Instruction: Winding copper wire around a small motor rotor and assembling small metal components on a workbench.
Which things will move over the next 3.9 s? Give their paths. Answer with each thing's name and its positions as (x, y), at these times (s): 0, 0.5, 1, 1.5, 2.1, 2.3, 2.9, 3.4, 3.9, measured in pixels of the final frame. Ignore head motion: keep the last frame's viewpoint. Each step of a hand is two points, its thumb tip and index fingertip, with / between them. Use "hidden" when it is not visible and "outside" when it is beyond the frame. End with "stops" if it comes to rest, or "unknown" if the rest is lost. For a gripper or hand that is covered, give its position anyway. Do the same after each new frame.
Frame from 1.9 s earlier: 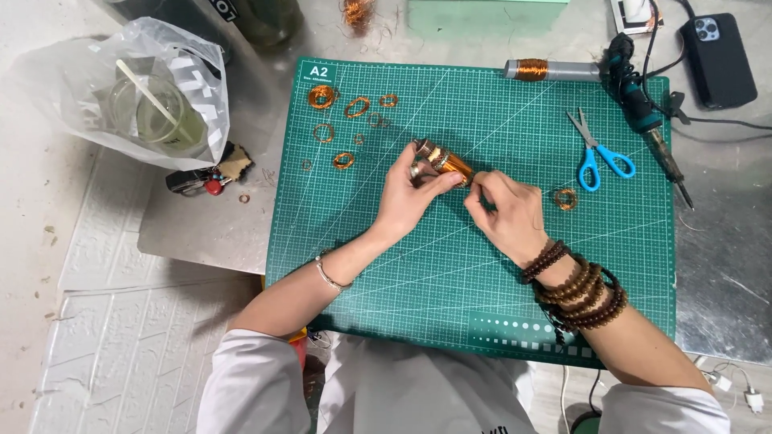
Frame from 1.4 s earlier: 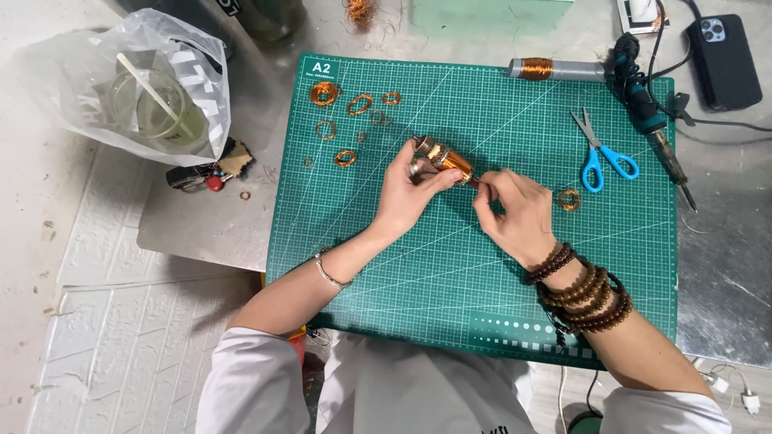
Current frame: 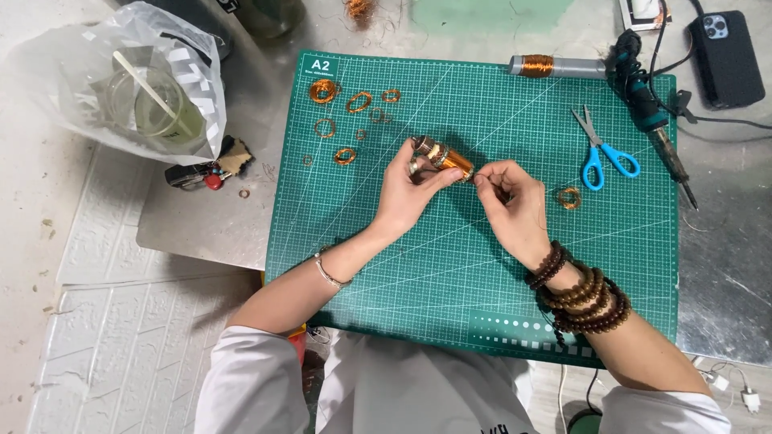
copper-wound motor rotor: (450, 159) (450, 159) (450, 159) (451, 160) (433, 146) (437, 169) (432, 160) (408, 145) (405, 133)
left hand: (460, 174)/(440, 151) (462, 173)/(441, 151) (462, 174)/(440, 151) (461, 174)/(440, 151) (439, 151)/(427, 133) (449, 176)/(440, 156) (484, 196)/(483, 189) (462, 189)/(460, 191) (416, 150)/(404, 123)
right hand: (482, 179)/(477, 181) (483, 181)/(480, 182) (483, 180)/(480, 183) (480, 181)/(475, 183) (510, 173)/(509, 173) (506, 181)/(502, 177) (487, 191)/(480, 197) (488, 195)/(479, 196) (532, 157)/(524, 158)

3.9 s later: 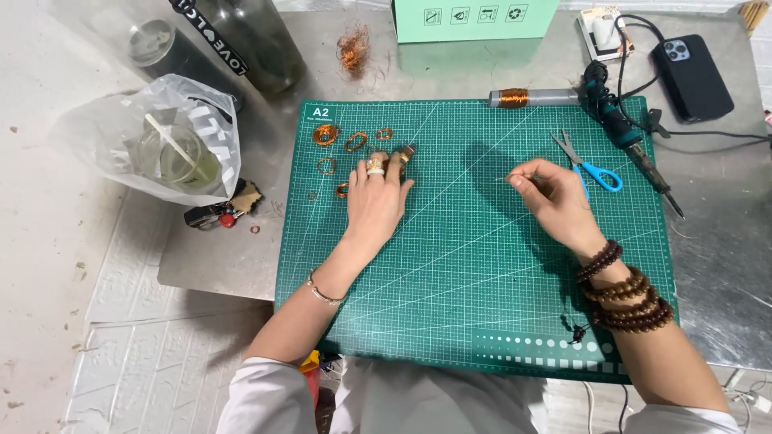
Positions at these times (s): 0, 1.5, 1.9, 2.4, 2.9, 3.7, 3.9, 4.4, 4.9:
copper-wound motor rotor: (396, 166) (441, 209) (449, 220) stops
left hand: (408, 181)/(395, 158) (444, 220)/(447, 202) (451, 231)/(456, 208) (450, 237)/(450, 212) stops
right hand: (513, 180)/(506, 181) (508, 205)/(503, 198) (505, 209)/(501, 200) (494, 212)/(490, 207) (487, 211)/(488, 210) (490, 228)/(489, 226) (490, 226)/(488, 224) (478, 223)/(475, 218) (479, 222)/(476, 219)

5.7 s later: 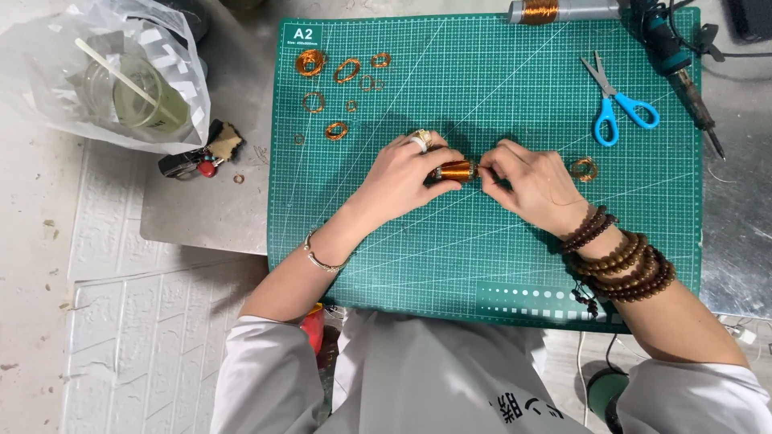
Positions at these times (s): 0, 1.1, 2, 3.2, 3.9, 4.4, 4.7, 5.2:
small coil of thin copper wire: (584, 169) (584, 169) (584, 169) (579, 151) hidden hidden hidden (516, 124)
left hand: (458, 189)/(456, 159) (430, 173)/(431, 174) (408, 129)/(413, 135) (222, 93)/(222, 100) (96, 87)/(100, 100) outside outside (438, 292)/(443, 270)
right hand: (482, 170)/(485, 169) (484, 168)/(481, 170) (497, 179)/(486, 169) (593, 94)/(581, 76) (553, 139)/(544, 138) (521, 125)/(522, 119) (511, 128)/(504, 122) (463, 255)/(433, 182)

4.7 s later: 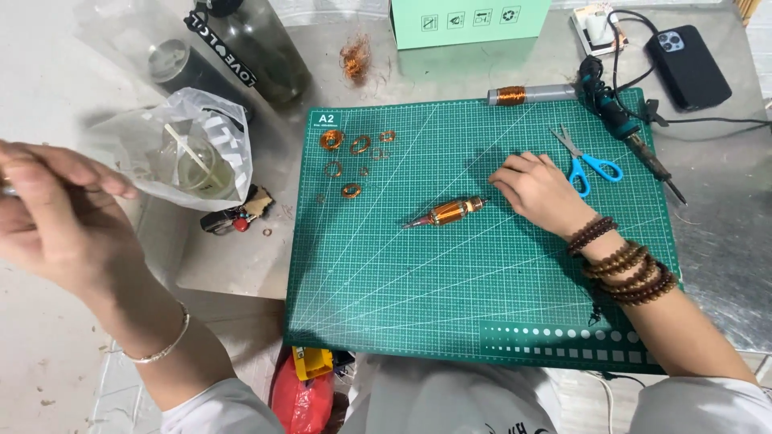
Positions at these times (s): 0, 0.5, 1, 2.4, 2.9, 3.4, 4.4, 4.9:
small coil of thin copper wire: hidden (490, 178) (490, 178) (490, 178) (490, 178) (490, 178) (471, 190) (463, 195)
left hand: (26, 160)/(55, 172) (424, 276)/(427, 261) (437, 273)/(432, 232) (448, 229)/(451, 203) (448, 231)/(448, 203) (448, 231)/(450, 204) (448, 230)/(447, 204) (444, 226)/(444, 205)
right hand: (498, 186)/(492, 182) (447, 264)/(423, 212) (477, 234)/(459, 221) (693, 263)/(684, 271) unknown

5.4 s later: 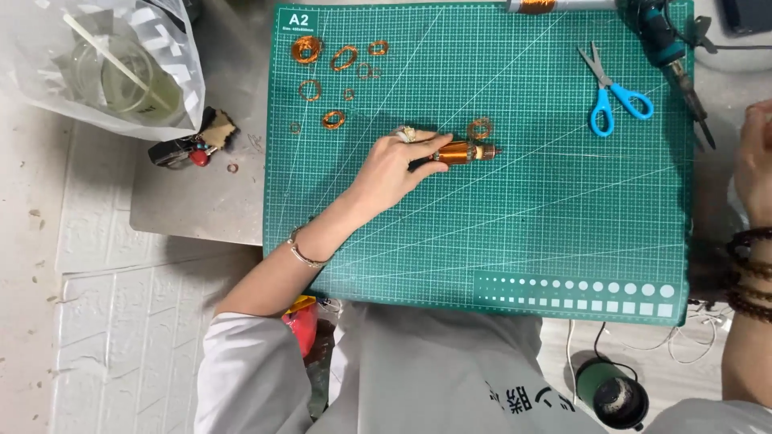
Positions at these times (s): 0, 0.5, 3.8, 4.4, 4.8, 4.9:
copper-wound motor rotor: (454, 152) (454, 158) (473, 153) stops
left hand: (445, 169)/(450, 135) (445, 165)/(452, 153) (474, 159)/(475, 157) stops
right hand: (751, 110)/(747, 115) (574, 145)/(576, 139) unknown

